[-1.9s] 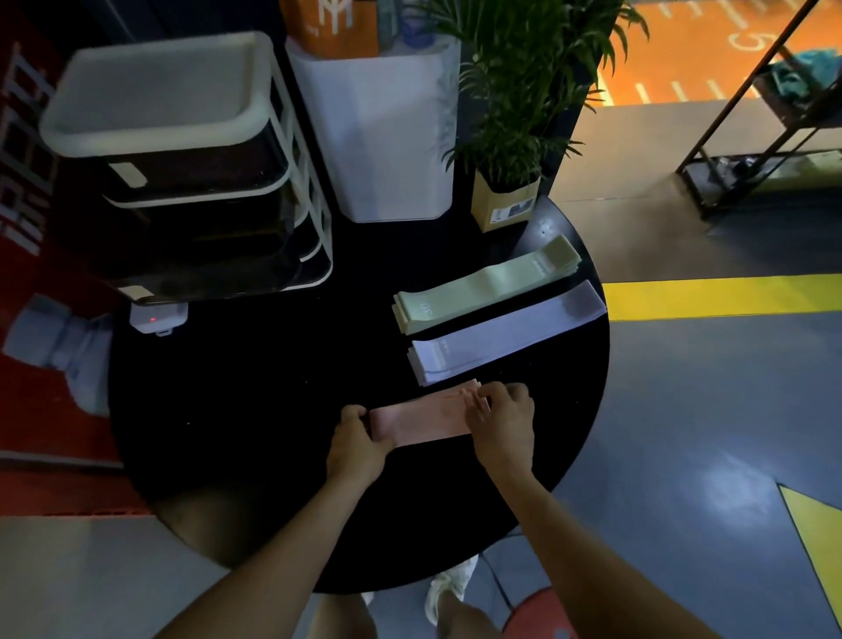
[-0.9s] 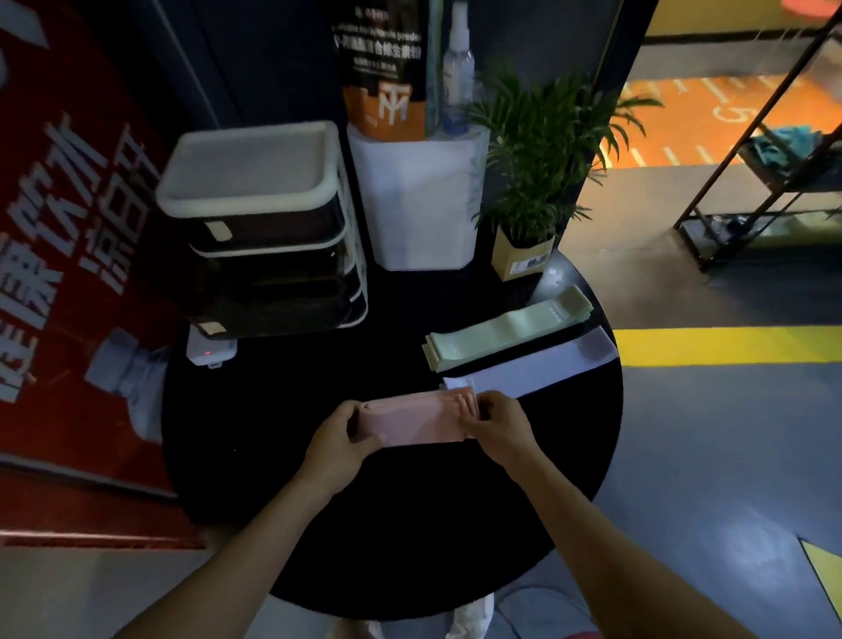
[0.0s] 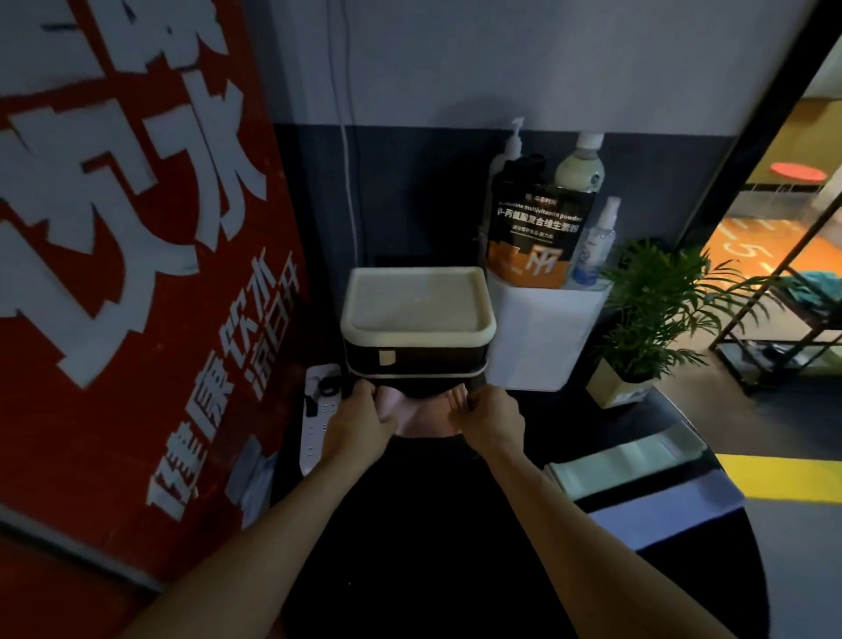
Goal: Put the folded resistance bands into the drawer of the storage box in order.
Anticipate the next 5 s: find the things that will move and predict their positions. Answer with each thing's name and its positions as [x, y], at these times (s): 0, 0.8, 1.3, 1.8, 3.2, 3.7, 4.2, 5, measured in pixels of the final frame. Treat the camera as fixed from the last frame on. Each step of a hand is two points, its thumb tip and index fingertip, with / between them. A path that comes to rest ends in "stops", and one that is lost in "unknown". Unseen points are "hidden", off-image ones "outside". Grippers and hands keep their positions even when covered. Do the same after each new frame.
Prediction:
pink resistance bands: [421, 414] [406, 425] [414, 412] hidden hidden hidden hidden hidden
dark translucent plastic drawer: [418, 411] [412, 423] [419, 414] [415, 395] [415, 387] stops
dark translucent plastic drawer: hidden hidden hidden [413, 412] [415, 423] [415, 442] stops
left hand: [387, 416]/[374, 395] [355, 451]/[334, 411] [360, 432]/[350, 425] [357, 390]/[348, 362] [370, 437]/[354, 413] [366, 472]/[349, 447] [376, 517]/[357, 494] [587, 538]/[557, 537]
right hand: [461, 416]/[464, 421] [470, 427]/[483, 404] [469, 424]/[493, 398] [461, 397]/[481, 366] [459, 437]/[476, 419] [461, 478]/[481, 455] [506, 502]/[512, 483] [644, 539]/[635, 520]

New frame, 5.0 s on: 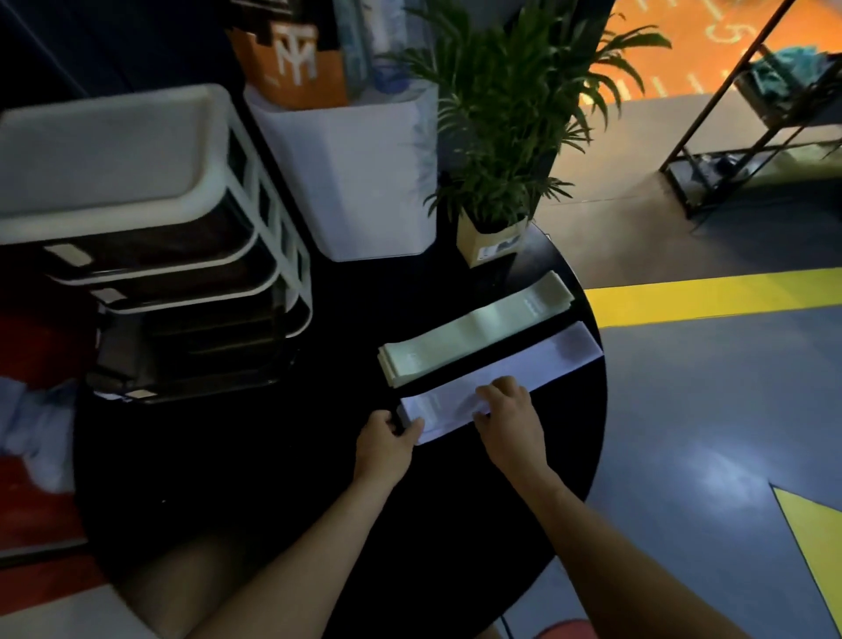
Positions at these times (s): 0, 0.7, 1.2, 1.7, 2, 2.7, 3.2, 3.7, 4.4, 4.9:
purple resistance bands: [503, 378] [478, 393] [390, 435] [426, 424] [422, 425] [432, 420] [432, 426] [354, 401] [193, 341] [192, 344]
left hand: [418, 417]/[396, 417] [397, 430]/[380, 422] [303, 476]/[296, 463] [379, 434]/[396, 420] [379, 433]/[363, 423] [403, 433]/[378, 427] [403, 449]/[380, 424] [311, 425]/[296, 393] [147, 347]/[138, 319] [130, 358]/[135, 331]
right hand: [480, 408]/[478, 389] [464, 422]/[459, 412] [349, 466]/[350, 443] [398, 436]/[415, 433] [449, 415]/[466, 416] [462, 414]/[478, 405] [463, 427]/[478, 417] [392, 407]/[408, 389] [206, 347]/[230, 347] [228, 337]/[253, 331]

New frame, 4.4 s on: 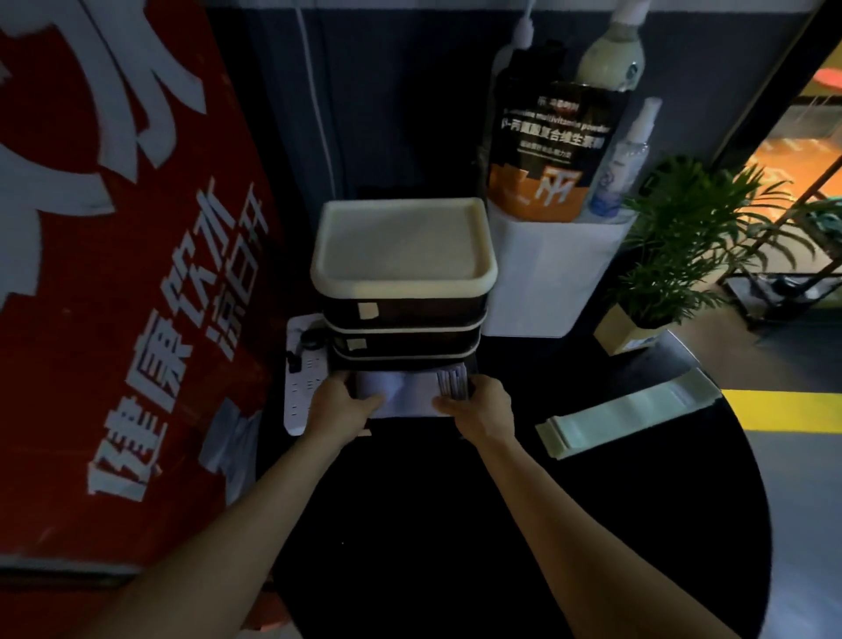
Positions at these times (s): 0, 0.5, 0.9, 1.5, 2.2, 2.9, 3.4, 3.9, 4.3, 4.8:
purple resistance bands: [412, 393] [408, 395] [407, 396] [408, 372] hidden hidden hidden hidden hidden hidden
dark translucent plastic drawer: [408, 398] [408, 398] [406, 401] [407, 381] [407, 370] stops
dark translucent plastic drawer: hidden hidden hidden hidden [407, 386] [409, 389] [408, 412] [406, 420] stops
left hand: [380, 393]/[364, 367] [367, 401]/[365, 378] [350, 438]/[330, 404] [351, 394]/[343, 371] [351, 368]/[328, 344] [369, 402]/[347, 373] [366, 439]/[344, 419] [359, 464]/[341, 443] [426, 481]/[412, 462] [562, 440]/[531, 430]
right hand: [435, 400]/[454, 402] [450, 393]/[465, 391] [464, 434]/[491, 393] [464, 390]/[483, 362] [458, 363]/[473, 338] [444, 396]/[458, 366] [453, 431]/[470, 409] [458, 446]/[472, 425] [520, 446]/[525, 429] [620, 426]/[617, 411]

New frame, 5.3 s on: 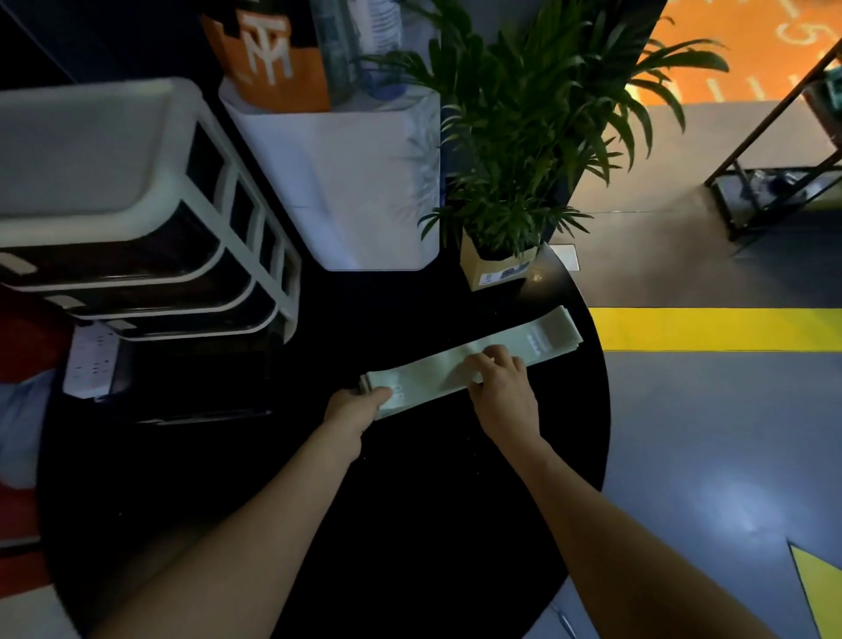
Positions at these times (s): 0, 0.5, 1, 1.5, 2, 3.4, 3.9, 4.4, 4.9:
green resistance bands: [471, 362] [427, 397] [334, 466] [367, 452] [378, 438] [381, 443] [221, 383] [204, 377] [203, 379]
left hand: [387, 392]/[372, 395] [341, 431]/[335, 431] [233, 492]/[226, 482] [328, 425]/[349, 436] [353, 452]/[324, 435] [350, 470]/[340, 439] [165, 404]/[159, 377] [164, 382]/[152, 359] [164, 428]/[187, 383]
right hand: [474, 378]/[470, 358] [425, 420]/[418, 392] [308, 492]/[314, 461] [330, 428]/[349, 443] [406, 421]/[420, 408] [402, 452]/[427, 436] [224, 397]/[257, 386] [193, 379]/[232, 385] [189, 387]/[238, 379]

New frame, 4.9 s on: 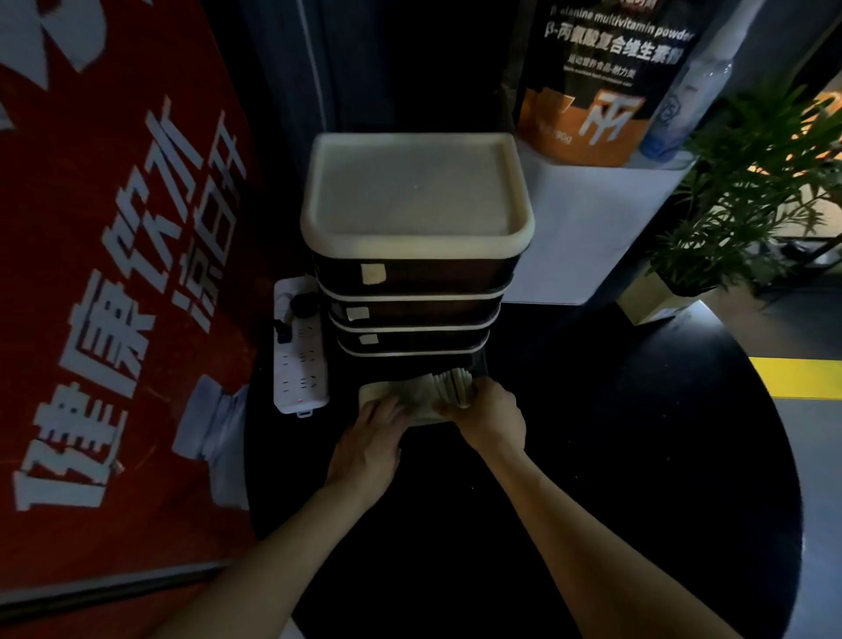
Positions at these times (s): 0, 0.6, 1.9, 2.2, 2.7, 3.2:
green resistance bands: [416, 397] [421, 397] [417, 364] [417, 363] hidden hidden
dark translucent plastic drawer: [414, 394] [414, 394] [416, 372] [416, 372] [417, 364] [415, 363]
left hand: [401, 442]/[419, 399] [385, 437]/[413, 396] [369, 380]/[389, 351] [368, 374]/[340, 339] [370, 360]/[339, 330] [357, 368]/[334, 341]
right hand: [434, 401]/[465, 396] [464, 438]/[444, 402] [456, 383]/[443, 353] [463, 371]/[485, 345] [460, 356]/[482, 323] [478, 358]/[495, 351]

